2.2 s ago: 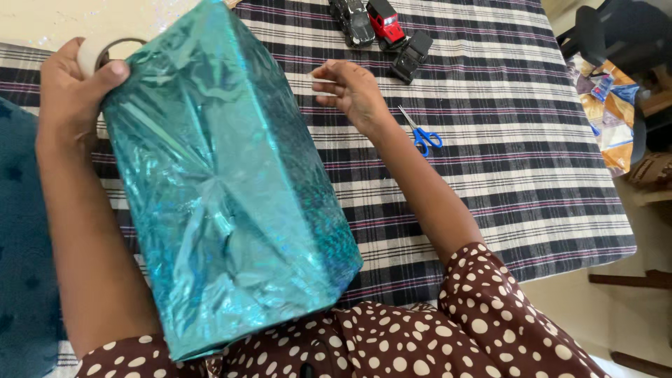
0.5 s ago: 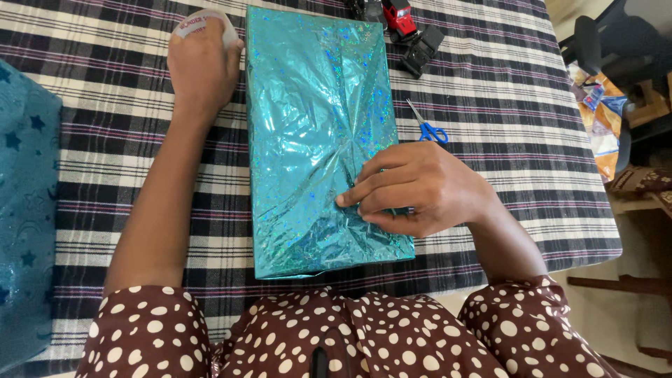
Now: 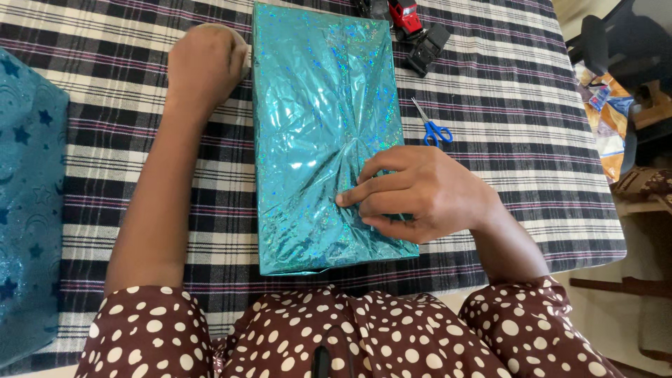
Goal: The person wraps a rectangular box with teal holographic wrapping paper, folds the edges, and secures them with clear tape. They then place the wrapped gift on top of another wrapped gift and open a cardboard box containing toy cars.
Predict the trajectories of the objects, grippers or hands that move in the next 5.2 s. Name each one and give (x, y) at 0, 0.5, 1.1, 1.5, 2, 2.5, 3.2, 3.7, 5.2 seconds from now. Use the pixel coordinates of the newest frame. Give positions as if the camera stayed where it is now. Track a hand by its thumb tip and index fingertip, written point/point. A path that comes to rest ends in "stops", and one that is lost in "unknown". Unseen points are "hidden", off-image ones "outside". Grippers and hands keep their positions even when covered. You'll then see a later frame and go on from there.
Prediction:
left hand: (248, 44)/(232, 48) (336, 196)/(335, 187) (339, 188)/(330, 178) (237, 98)/(234, 94) (155, 55)/(165, 57) (206, 45)/(208, 47) (356, 210)/(348, 181) (349, 193)/(336, 184) (300, 174)/(316, 125)
right hand: (363, 219)/(371, 213) (363, 219)/(369, 216) (365, 221)/(371, 217) (367, 222)/(373, 217) (368, 223)/(373, 218) (367, 223)/(372, 218) (366, 226)/(373, 219) (367, 226)/(371, 217) (389, 222)/(371, 223)

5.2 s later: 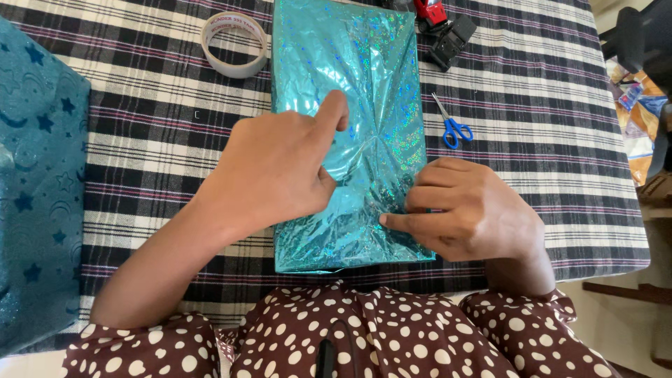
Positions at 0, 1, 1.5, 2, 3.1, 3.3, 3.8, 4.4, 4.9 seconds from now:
left hand: (314, 169)/(333, 119) (357, 198)/(353, 109) (322, 177)/(331, 93) (365, 208)/(361, 99) (262, 132)/(271, 82) (265, 152)/(268, 96) (265, 161)/(265, 97) (267, 166)/(266, 99) (261, 176)/(263, 71)
right hand: (403, 222)/(384, 222) (409, 235)/(387, 226) (414, 239)/(392, 227) (419, 232)/(389, 225) (432, 135)/(415, 99) (427, 146)/(368, 143) (399, 152)/(341, 155) (396, 154)/(344, 160) (409, 160)/(357, 165)

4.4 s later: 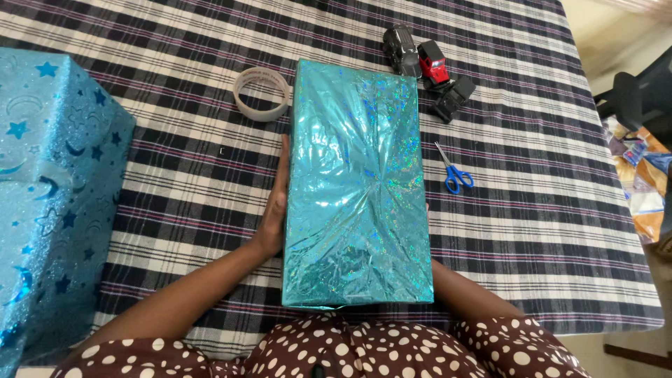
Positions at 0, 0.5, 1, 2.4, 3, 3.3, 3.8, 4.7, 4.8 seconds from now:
teal holographic wrapped gift box: (357, 184) (365, 176) (366, 159) (398, 146) (364, 151) (362, 151) (362, 157) (364, 165) (362, 166)
left hand: (280, 197)/(283, 140) (275, 204)/(282, 117) (283, 182)/(287, 98) (299, 146)/(305, 121) (293, 159)/(296, 122) (287, 152)/(297, 117) (288, 174)/(293, 117) (287, 190)/(288, 118) (285, 190)/(285, 117)
right hand: (400, 191)/(350, 196) (412, 197)/(362, 201) (442, 187)/(398, 181) (403, 192)/(418, 160) (404, 191)/(413, 173) (414, 178)/(385, 167) (397, 198)/(369, 193) (393, 201)/(369, 201) (393, 202)/(368, 203)

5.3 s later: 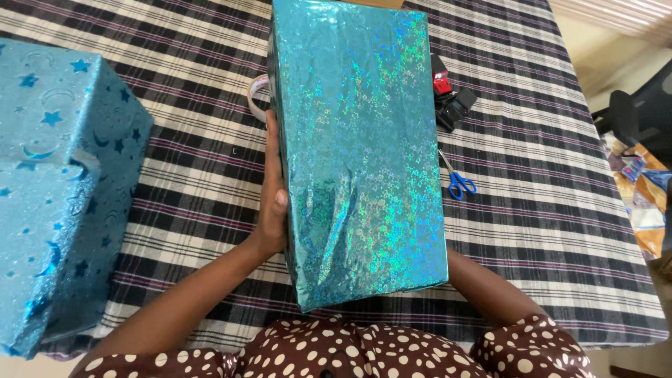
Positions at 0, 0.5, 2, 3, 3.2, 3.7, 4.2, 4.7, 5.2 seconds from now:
teal holographic wrapped gift box: (357, 150) (305, 153) (128, 33) (49, 28) (42, 26) outside (126, 30) stops
roll of clear tape: (259, 99) (259, 99) (259, 99) (259, 99) (259, 99) (259, 99) (264, 90) (269, 81) (380, 77)
left hand: (279, 193)/(270, 118) (195, 210)/(174, 126) (191, 101)/(7, 11) (71, 33)/outside (66, 33)/outside (66, 56)/outside (262, 77)/(259, 34) (257, 76)/(256, 52) (241, 83)/(232, 70)
right hand: (393, 190)/(371, 194) (360, 177)/(341, 185) outside outside outside outside outside (282, 101)/(283, 90) (385, 98)/(393, 92)

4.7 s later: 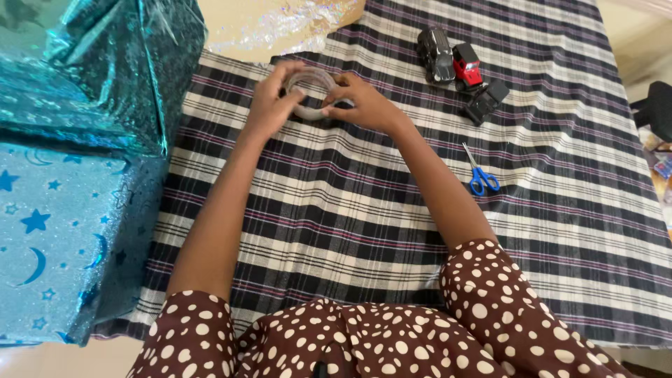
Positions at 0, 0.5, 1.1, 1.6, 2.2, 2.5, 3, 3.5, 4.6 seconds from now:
roll of clear tape: (312, 93) (428, 89) (549, 134) (549, 142) (539, 142) (553, 124) stops
open cardboard box: (309, 11) (309, 11) (309, 11) (309, 11) (309, 11) (309, 11) (309, 11) outside outside
left hand: (304, 93)/(303, 67) (286, 98)/(277, 84) (304, 111)/(285, 79) (291, 107)/(272, 74) (296, 63)/(279, 50) (333, 70)/(319, 34) (326, 55)/(312, 24) (324, 55)/(310, 26) (324, 51)/(310, 20)
right hand: (327, 117)/(327, 105) (434, 116)/(442, 109) (540, 150)/(550, 150) (543, 160)/(556, 153) (521, 141)/(541, 116) (456, 105)/(463, 84) outside outside outside

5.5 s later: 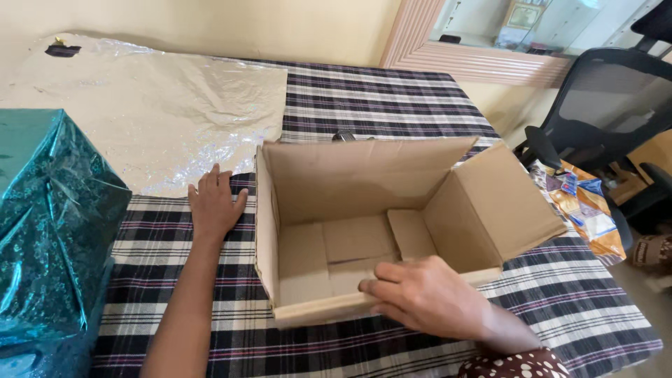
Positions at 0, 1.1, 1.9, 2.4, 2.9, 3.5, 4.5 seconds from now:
open cardboard box: (378, 226) (365, 265) (357, 274) (360, 278) (329, 249) (334, 267) (334, 249)
matte black toy jeep: (410, 184) (410, 184) (410, 184) (410, 184) (410, 184) (410, 184) (430, 168)
left hand: (243, 192)/(227, 173) (317, 261)/(281, 182) (288, 213)/(285, 199) (283, 213)/(281, 215) (353, 294)/(337, 191) (328, 269)/(297, 193) (306, 224)/(289, 177)
right hand: (373, 313)/(368, 291) (401, 261)/(413, 209) (429, 260)/(432, 218) (437, 331)/(429, 305) (411, 327)/(410, 310) (434, 325)/(421, 284) (413, 178)/(424, 157)

